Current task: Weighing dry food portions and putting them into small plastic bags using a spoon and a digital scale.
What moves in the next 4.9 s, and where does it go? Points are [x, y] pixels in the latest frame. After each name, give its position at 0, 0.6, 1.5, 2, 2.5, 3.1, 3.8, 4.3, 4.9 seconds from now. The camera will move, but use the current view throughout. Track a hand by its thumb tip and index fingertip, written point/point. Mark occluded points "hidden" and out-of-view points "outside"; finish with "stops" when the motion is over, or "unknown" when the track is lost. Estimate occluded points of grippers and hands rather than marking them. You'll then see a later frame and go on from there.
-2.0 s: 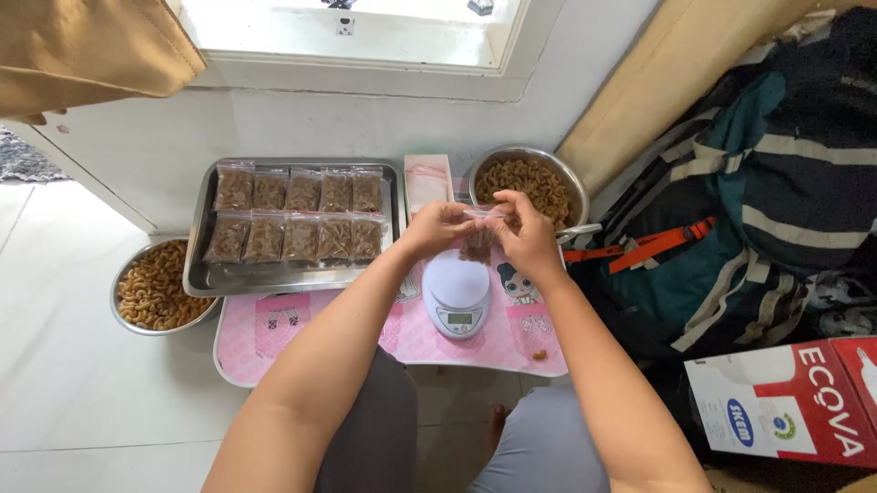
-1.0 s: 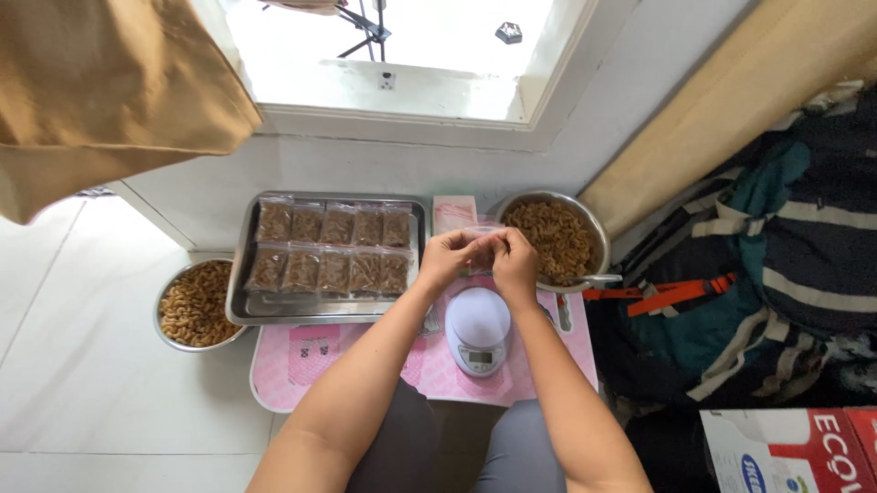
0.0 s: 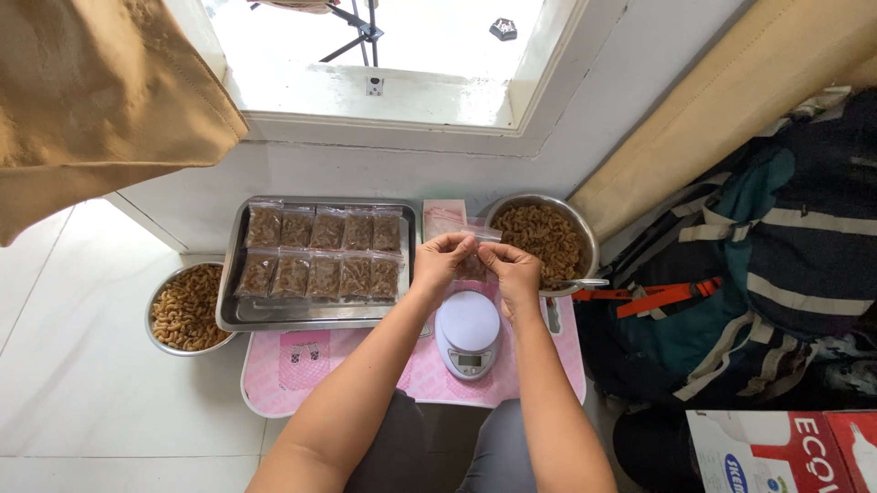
small zip bag of dry food: [476, 255] [482, 255] [484, 260] [488, 260] [489, 259] [490, 256] [491, 256] [487, 256] [501, 277]
left hand: [479, 239]/[479, 240] [489, 236]/[486, 239] [484, 233]/[488, 238] [486, 236]/[490, 241] [482, 234]/[489, 241] [476, 230]/[487, 237] [476, 232]/[486, 236] [495, 259]/[494, 261] [505, 277]/[501, 280]
right hand: [475, 244]/[480, 243] [479, 241]/[483, 238] [481, 240]/[483, 240] [487, 238]/[488, 241] [490, 236]/[491, 237] [498, 236]/[495, 236] [507, 237]/[500, 238] [497, 243]/[502, 236] [494, 287]/[502, 279]

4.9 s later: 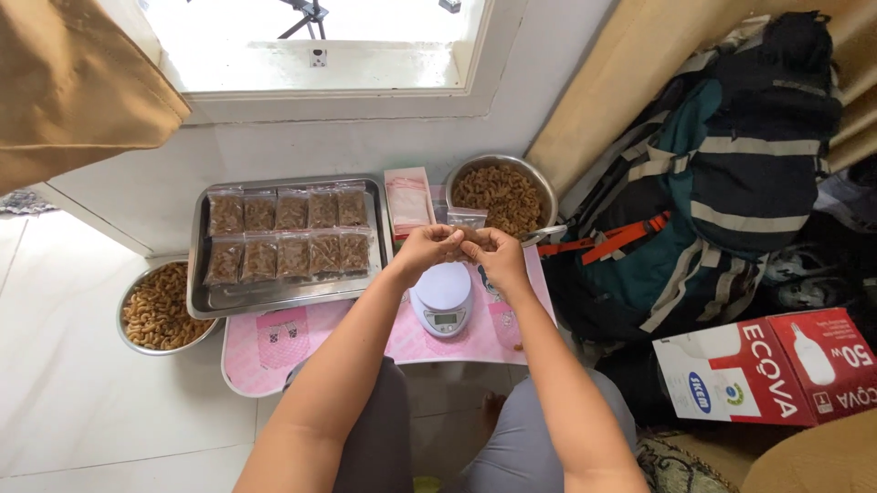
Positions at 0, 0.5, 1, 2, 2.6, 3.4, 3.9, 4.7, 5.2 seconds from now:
small zip bag of dry food: [465, 233] [449, 279] [446, 279] [446, 279] [446, 279] [446, 279] [447, 276] [457, 245] [466, 232]
left hand: [468, 232]/[465, 236] [446, 279]/[438, 270] [419, 244]/[411, 236] [426, 266]/[423, 260] [429, 261]/[418, 256] [432, 255]/[431, 250] [440, 254]/[440, 238] [462, 246]/[460, 243] [465, 229]/[461, 229]
right hand: [459, 243]/[466, 235] [442, 288]/[453, 277] [489, 256]/[497, 247] [470, 275]/[472, 267] [472, 272]/[476, 263] [475, 272]/[478, 263] [472, 276]/[474, 265] [460, 242]/[468, 248] [481, 234]/[478, 238]

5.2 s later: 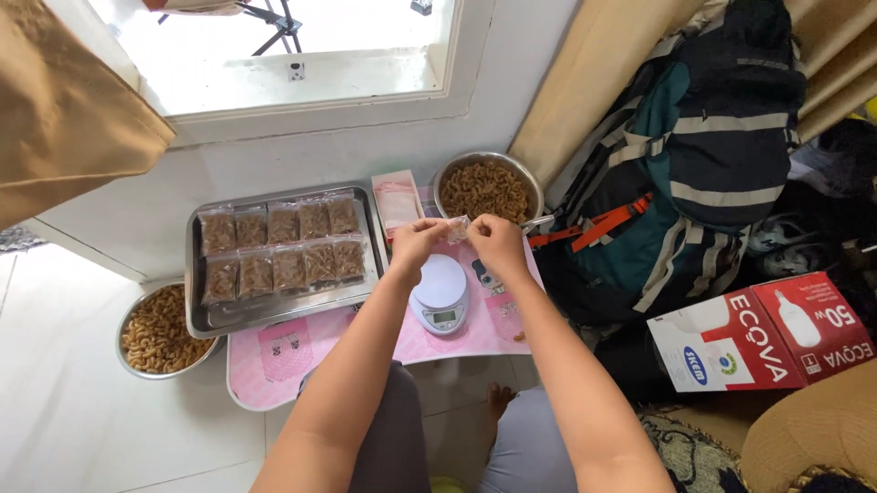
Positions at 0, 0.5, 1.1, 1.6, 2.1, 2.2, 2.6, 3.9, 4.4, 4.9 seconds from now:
small zip bag of dry food: [456, 230] [475, 225] [480, 209] [445, 208] [435, 207] [436, 207] [435, 209] stops
metal spoon: [536, 222] [536, 222] [536, 222] [536, 222] [519, 218] [516, 217] [520, 195] [496, 204] [492, 201] [510, 205]
left hand: [454, 227]/[451, 227] [464, 214]/[463, 217] [456, 199]/[445, 196] [403, 191]/[428, 190] [388, 196]/[409, 188] [401, 190]/[411, 188] [402, 193]/[407, 187] [394, 198]/[401, 188] [398, 198]/[405, 187] [391, 203]/[399, 195]
right hand: [471, 230]/[468, 235] [489, 224]/[478, 229] [492, 186]/[486, 191] [458, 201]/[455, 203] [520, 218]/[522, 218] [505, 218]/[509, 212] [558, 183]/[547, 188] [530, 186]/[523, 192] [525, 188]/[518, 194] [546, 193]/[539, 198]

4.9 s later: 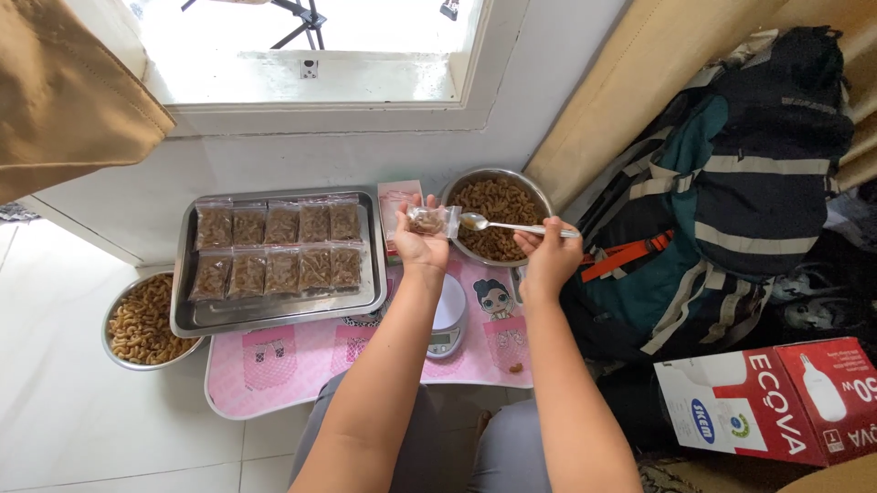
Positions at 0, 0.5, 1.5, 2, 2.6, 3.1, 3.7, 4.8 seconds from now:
small zip bag of dry food: [433, 220] [443, 246] [428, 307] [428, 300] [428, 300] [428, 300] [431, 296] [446, 241]
metal spoon: [518, 227] [541, 225] [521, 248] [521, 247] [528, 251] [529, 250] [537, 243] [539, 250]
left hand: [394, 211]/[403, 204] [444, 232]/[443, 222] [428, 297]/[440, 284] [437, 264]/[438, 253] [373, 233]/[375, 225] [379, 236]/[382, 228] [428, 268]/[421, 264] [461, 246]/[456, 235]
right hand: [558, 219]/[549, 223] [570, 216]/[562, 218] [537, 228]/[533, 232] [540, 230]/[535, 234] [554, 231]/[546, 236] [551, 230]/[546, 234] [534, 241]/[540, 235] [449, 222]/[450, 225]

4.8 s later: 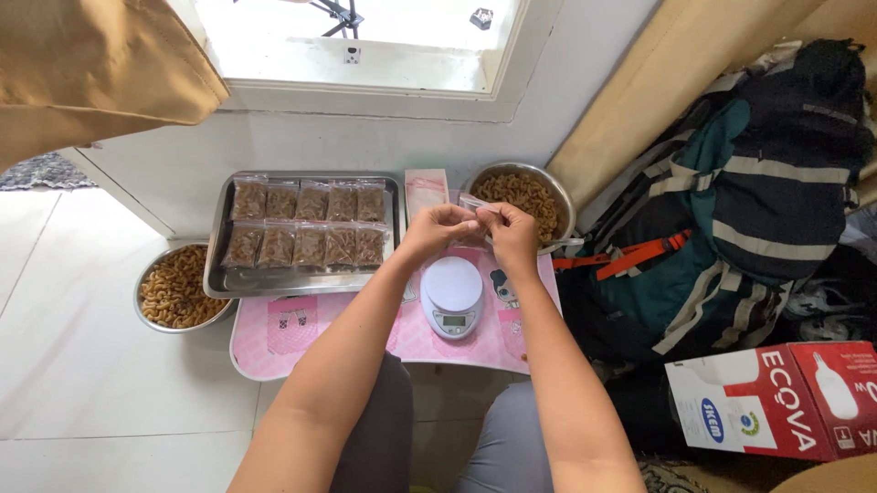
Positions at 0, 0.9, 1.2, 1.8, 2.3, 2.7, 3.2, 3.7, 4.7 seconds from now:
left hand: [487, 230]/[482, 221] [483, 201]/[479, 197] [487, 203]/[483, 200] [485, 192]/[484, 199] [483, 189]/[483, 198] [484, 193]/[484, 201] [480, 188]/[479, 196] [484, 185]/[485, 194] [475, 188]/[483, 194]
right hand: [477, 207]/[477, 211] [477, 198]/[477, 204] [480, 200]/[483, 200] [478, 199]/[482, 197] [477, 198]/[481, 196] [477, 201]/[480, 199] [482, 194]/[483, 197] [487, 186]/[487, 193] [504, 190]/[497, 195]

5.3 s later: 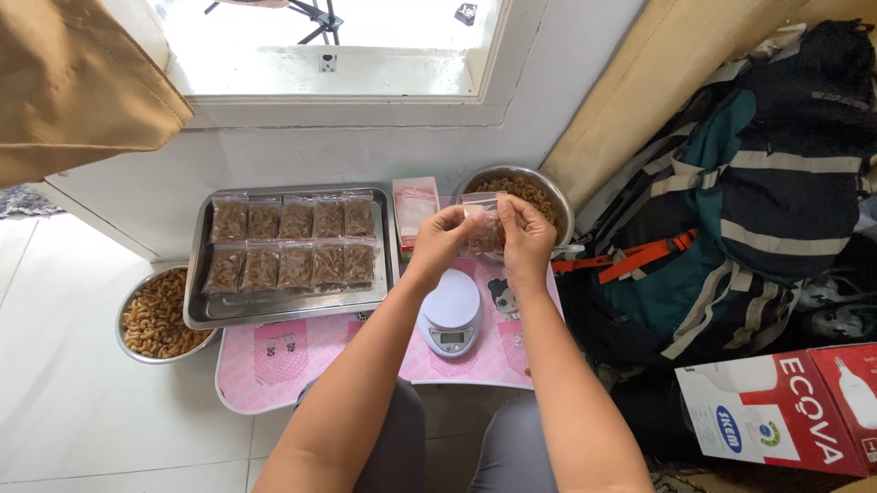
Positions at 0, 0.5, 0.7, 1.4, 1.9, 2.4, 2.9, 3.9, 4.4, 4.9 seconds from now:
small zip bag of dry food: [482, 226] [482, 234] [479, 239] [453, 290] [452, 293] [452, 293] [452, 293] [458, 213] [444, 195] [450, 197]
left hand: [482, 215]/[482, 216] [486, 219]/[484, 219] [477, 235]/[475, 235] [443, 274]/[436, 268] [425, 261]/[423, 257] [425, 258]/[423, 254] [425, 260]/[423, 256] [461, 232]/[456, 226] [451, 204]/[436, 189] [458, 212]/[450, 196]
right hand: [503, 200]/[501, 192] [479, 217]/[483, 212] [479, 228]/[480, 228] [474, 276]/[475, 267] [496, 287]/[499, 278] [494, 288]/[496, 278] [494, 289]/[496, 279] [442, 236]/[450, 232] [430, 219]/[440, 219] [435, 215]/[440, 215]

